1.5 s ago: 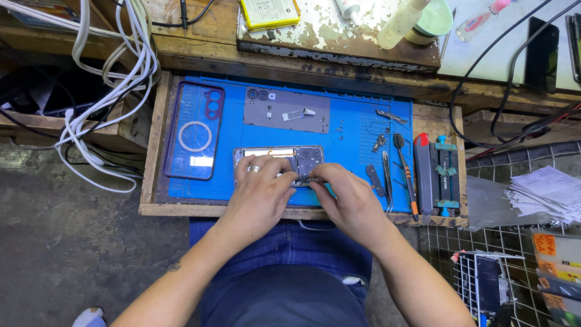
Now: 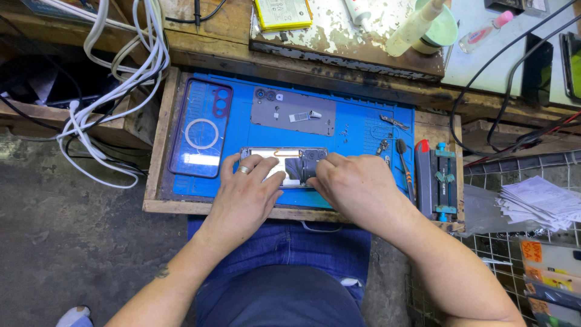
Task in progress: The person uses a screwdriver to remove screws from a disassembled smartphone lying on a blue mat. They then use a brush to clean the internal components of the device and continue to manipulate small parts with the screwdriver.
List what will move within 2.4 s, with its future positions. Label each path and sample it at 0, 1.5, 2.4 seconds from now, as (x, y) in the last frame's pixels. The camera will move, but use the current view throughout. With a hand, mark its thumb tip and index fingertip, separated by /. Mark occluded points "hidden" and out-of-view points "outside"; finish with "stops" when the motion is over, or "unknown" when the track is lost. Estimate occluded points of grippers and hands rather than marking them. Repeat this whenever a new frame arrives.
gray precision screwdriver: hidden (406, 147) (400, 160)
left hand: (280, 195)/(282, 176) (302, 177)/(304, 163) (349, 138)/(342, 141)
right hand: (314, 183)/(331, 180) (391, 154)/(423, 131) (387, 164)/(424, 149)

